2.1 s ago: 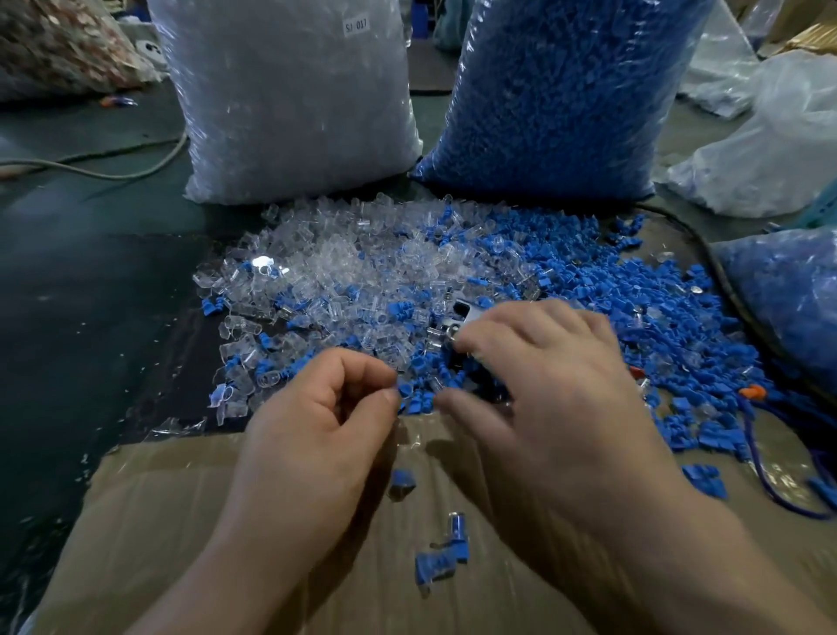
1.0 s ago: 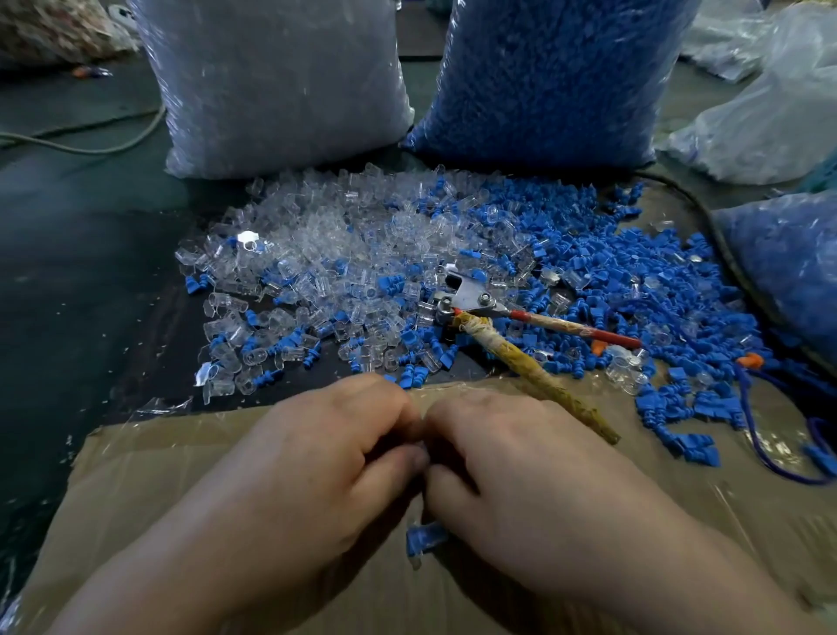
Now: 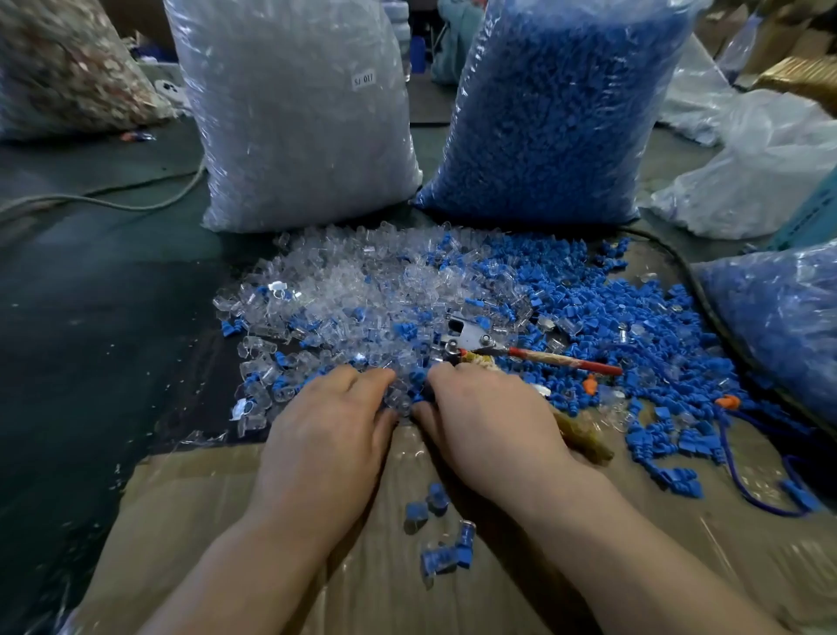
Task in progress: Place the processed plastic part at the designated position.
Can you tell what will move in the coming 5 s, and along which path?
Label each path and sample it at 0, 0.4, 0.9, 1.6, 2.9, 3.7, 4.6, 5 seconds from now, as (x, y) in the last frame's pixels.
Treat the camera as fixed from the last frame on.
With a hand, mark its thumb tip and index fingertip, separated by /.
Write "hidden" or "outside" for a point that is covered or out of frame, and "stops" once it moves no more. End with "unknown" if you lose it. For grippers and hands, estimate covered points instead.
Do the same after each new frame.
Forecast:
pliers with red and yellow handles: (504, 357) (504, 357) (504, 357) (504, 357) (504, 357) (500, 353) (453, 372) (456, 377)
blue and clear plastic part: hidden hidden (410, 367) (390, 373) (419, 386) (388, 372) (369, 356) (377, 363)
left hand: (395, 418)/(390, 374) (410, 384)/(395, 359) (399, 377)/(395, 347) (392, 373)/(388, 357) (414, 395)/(422, 379) (382, 382)/(386, 370) (360, 371)/(361, 347) (372, 377)/(375, 356)
right hand: (408, 395)/(426, 390) (425, 384)/(442, 386) (442, 359)/(440, 360) (423, 396)/(444, 386) (418, 388)/(434, 401) (487, 372)/(507, 329) (455, 406)/(441, 345) (458, 415)/(439, 350)

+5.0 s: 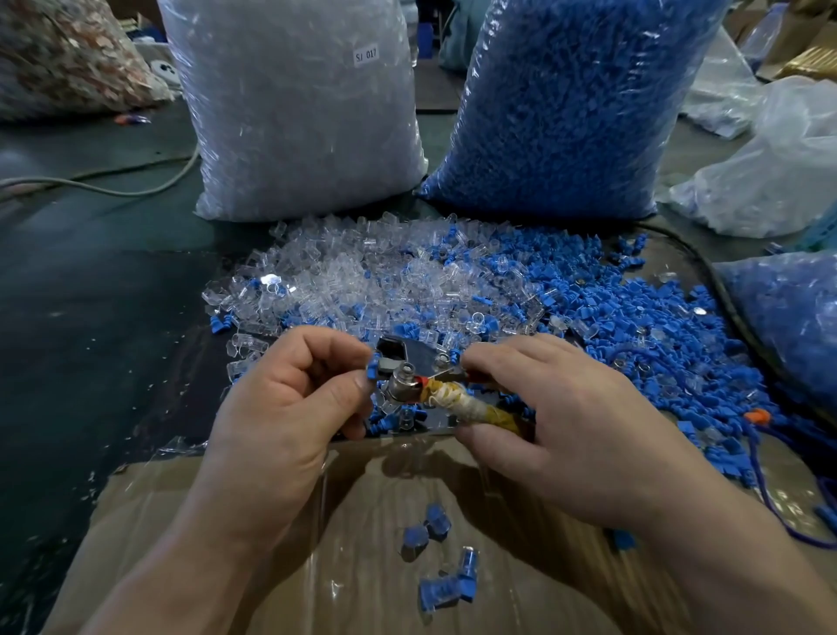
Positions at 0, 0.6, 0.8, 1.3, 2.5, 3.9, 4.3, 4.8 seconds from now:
pliers with red and yellow handles: (460, 390) (474, 376) (498, 354) (515, 349) stops
blue and clear plastic part: (373, 368) (356, 357) (393, 400) (419, 382) (409, 505) stops
left hand: (366, 385)/(371, 362) (349, 373)/(356, 356) (382, 405)/(392, 382) (413, 394)/(423, 368) (401, 426)/(383, 398) (419, 423)/(413, 394) (419, 414)/(412, 356) (405, 395)/(404, 393)
right hand: (462, 433)/(441, 356) (478, 411)/(471, 365) (480, 380)/(505, 319) (422, 401)/(425, 410) (409, 431)/(431, 418) (423, 408)/(429, 399) (427, 403)/(441, 409) (435, 386)/(446, 400)

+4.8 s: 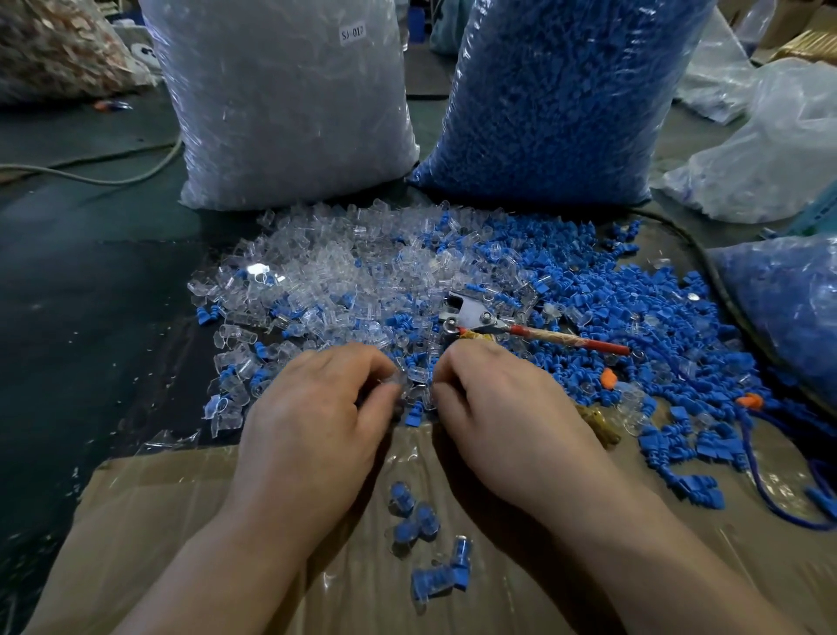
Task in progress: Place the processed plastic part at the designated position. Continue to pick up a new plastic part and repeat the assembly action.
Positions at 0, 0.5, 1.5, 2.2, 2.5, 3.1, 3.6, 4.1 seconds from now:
pliers with red and yellow handles: (507, 336) (507, 336) (507, 336) (503, 341) (468, 327) (446, 378) (471, 347) (484, 314)
blue and clear plastic part: hidden (403, 367) (392, 370) (376, 366) (362, 352) (357, 356) (349, 351) (393, 383)
left hand: (397, 386)/(396, 383) (390, 366)/(392, 352) (381, 390)/(392, 368) (365, 377)/(371, 362) (353, 369)/(353, 345) (345, 372)/(354, 348) (340, 361)/(345, 346) (388, 382)/(395, 356)
right hand: (427, 376)/(439, 390) (432, 345)/(428, 356) (399, 374)/(399, 374) (486, 363)/(513, 321) (463, 370)/(462, 339) (456, 418)/(431, 339) (470, 389)/(473, 346) (438, 363)/(450, 337)

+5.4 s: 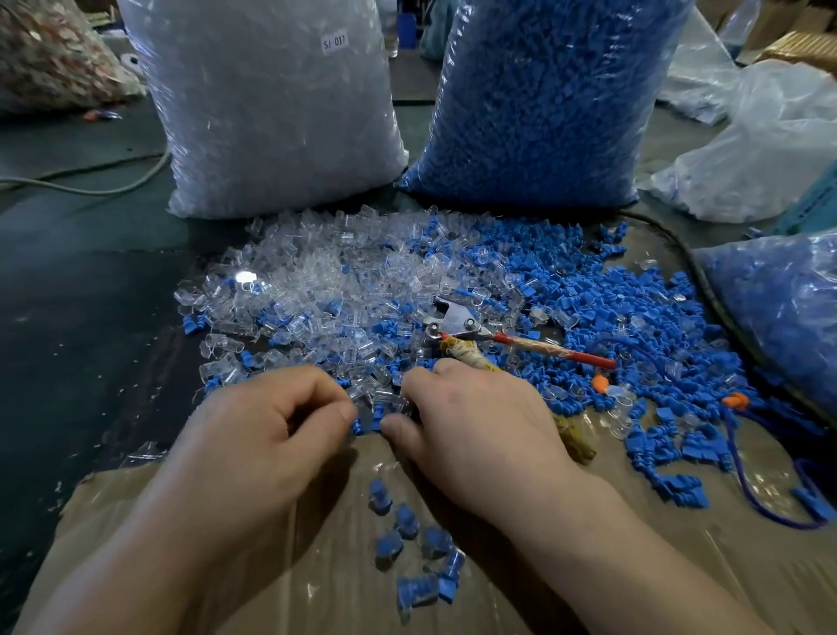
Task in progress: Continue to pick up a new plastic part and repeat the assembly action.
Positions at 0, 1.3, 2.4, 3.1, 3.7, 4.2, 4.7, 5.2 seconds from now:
pliers with red and yellow handles: (497, 350) (497, 350) (497, 350) (497, 350) (482, 345) (427, 387) stops
blue and clear plastic part: hidden (371, 388) (369, 381) (368, 386) (356, 380) (333, 365) stops
left hand: (363, 408)/(358, 411) (355, 387)/(363, 379) (374, 385)/(367, 374) (377, 403)/(371, 379) (347, 395)/(354, 375) (327, 380)/(332, 357) (341, 379)/(335, 355) (327, 381)/(333, 355)
right hand: (366, 408)/(410, 400) (367, 406)/(373, 406) (378, 382)/(370, 378) (380, 389)/(367, 384) (474, 370)/(494, 323) (439, 420)/(420, 351) (429, 427)/(406, 360) (427, 423)/(407, 370)

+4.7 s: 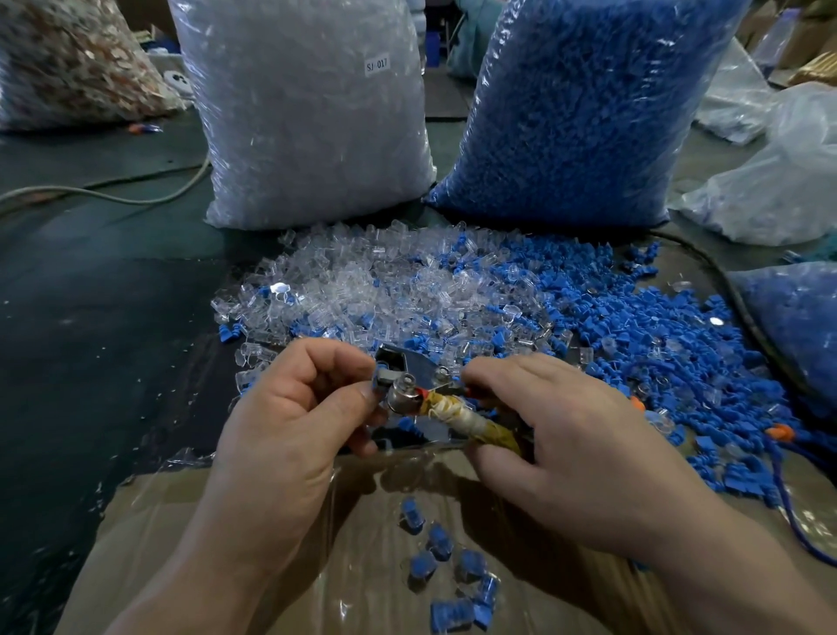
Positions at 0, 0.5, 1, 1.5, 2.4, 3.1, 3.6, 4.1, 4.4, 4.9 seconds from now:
pliers with red and yellow handles: (462, 406) (466, 407) (504, 359) (526, 365) stops
blue and clear plastic part: (378, 382) (379, 380) (409, 408) (422, 401) hidden (409, 524) stops
blue and clear plastic part: hidden hidden hidden hidden hidden hidden (393, 393) (409, 388) (406, 387) (422, 391)
left hand: (382, 395)/(376, 371) (369, 396)/(376, 371) (398, 410)/(407, 393) (409, 385)/(418, 386) (428, 517)/(423, 496) (403, 432)/(413, 382) (385, 401)/(399, 379) (417, 404)/(413, 384) (404, 403)/(402, 365) (408, 419)/(409, 380)
right hand: (470, 448)/(444, 378) (470, 444)/(445, 388) (484, 383)/(511, 335) (434, 400)/(439, 416) (396, 439)/(436, 385) (407, 417)/(407, 400) (424, 390)/(428, 401) (414, 395)/(416, 400) (436, 375)/(424, 382) (442, 375)/(436, 377)

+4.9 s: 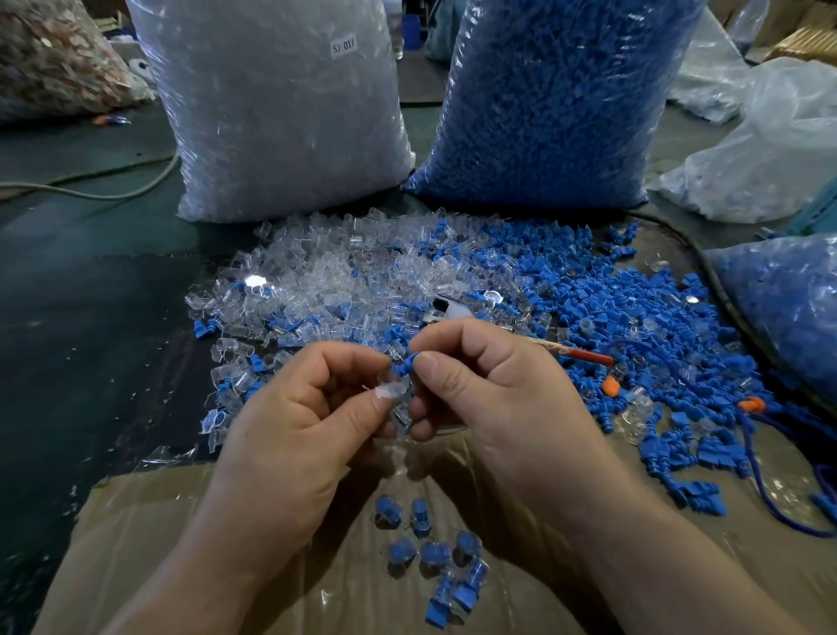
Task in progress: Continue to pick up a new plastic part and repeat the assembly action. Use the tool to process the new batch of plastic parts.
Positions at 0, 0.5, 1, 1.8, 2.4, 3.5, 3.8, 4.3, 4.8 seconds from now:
pliers with red and yellow handles: (530, 340) (530, 340) (530, 340) (484, 347) (490, 313) (438, 394) (440, 396) (485, 347) (493, 342)
blue and clear plastic part: (396, 378) (390, 381) (389, 389) (369, 378) (363, 376) (352, 373) (351, 374) (380, 399) (402, 393)
left hand: (383, 407)/(384, 368) (372, 400)/(386, 364) (367, 405)/(386, 376) (360, 395)/(366, 382) (359, 390)/(359, 378) (342, 392)/(348, 370) (348, 397)/(349, 366) (369, 399)/(379, 388) (391, 387)/(393, 381)
right hand: (417, 362)/(409, 364) (403, 382)/(390, 378) (399, 387)/(388, 384) (458, 388)/(490, 307) (477, 347)/(489, 308) (438, 433)/(415, 360) (446, 436)/(424, 386) (464, 375)/(489, 322) (405, 394)/(427, 414)

